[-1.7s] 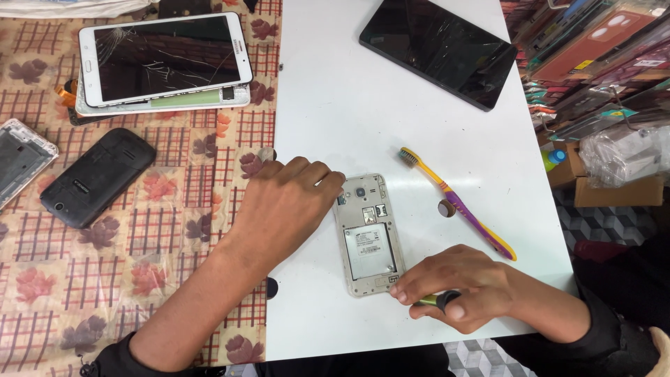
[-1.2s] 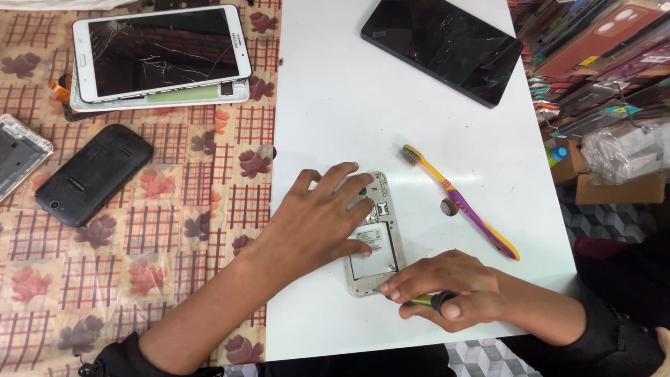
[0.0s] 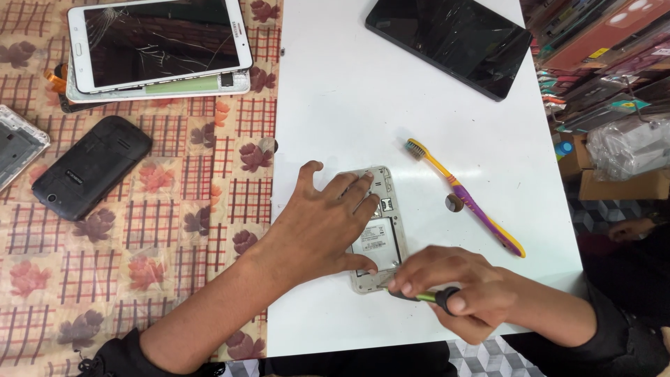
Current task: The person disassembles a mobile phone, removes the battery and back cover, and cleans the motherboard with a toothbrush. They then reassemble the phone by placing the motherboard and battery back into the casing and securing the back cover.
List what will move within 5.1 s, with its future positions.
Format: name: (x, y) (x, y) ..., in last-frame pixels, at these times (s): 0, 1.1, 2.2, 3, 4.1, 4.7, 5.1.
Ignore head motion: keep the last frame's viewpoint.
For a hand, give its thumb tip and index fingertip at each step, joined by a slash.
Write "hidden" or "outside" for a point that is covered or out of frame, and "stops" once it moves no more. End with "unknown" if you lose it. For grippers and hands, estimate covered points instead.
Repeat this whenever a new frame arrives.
green and black screwdriver: (423, 296) (431, 307) (422, 299) (437, 296) (425, 301) (433, 291) (435, 297)
left hand: (370, 275)/(365, 201) (371, 271)/(364, 202) (368, 265)/(365, 202) (374, 271)/(386, 222) (364, 243)/(359, 207) stops
right hand: (429, 298)/(448, 299) (444, 319)/(433, 303) (398, 301)/(439, 297) (466, 295)/(419, 297) (415, 306)/(447, 301) (432, 298)/(450, 295) (408, 301)/(437, 302)

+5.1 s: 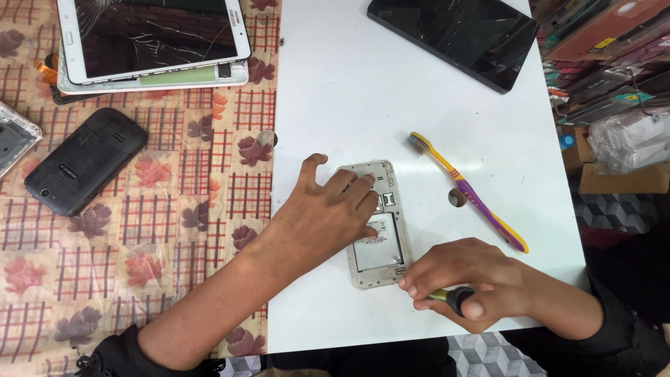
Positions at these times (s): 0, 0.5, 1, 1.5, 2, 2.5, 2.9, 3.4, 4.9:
green and black screwdriver: (439, 294) (430, 300) (528, 301) (543, 269) (504, 257) (446, 240) (423, 227) (421, 227) (439, 296)
left hand: (367, 235)/(361, 202) (375, 255)/(374, 222) (396, 281)/(396, 269) (386, 282)/(383, 276) (376, 283)/(382, 272) (381, 270)/(383, 264) (378, 273)/(381, 265) (383, 269)/(381, 265) (362, 266)/(358, 230)
right hand: (410, 297)/(441, 301) (455, 315)/(417, 299) (484, 305)/(507, 281) (494, 266)/(534, 249) (462, 263)/(501, 248) (423, 254)/(480, 227) (413, 242)/(443, 207) (410, 244)/(439, 206) (419, 311)/(419, 286)

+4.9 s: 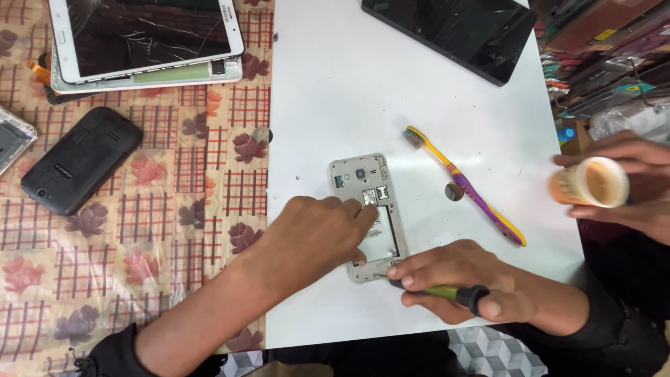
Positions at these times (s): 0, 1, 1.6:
green and black screwdriver: (434, 289) (389, 294) (391, 299)
right hand: (415, 304)/(413, 279) (382, 297)/(399, 299) (381, 303)/(400, 312)

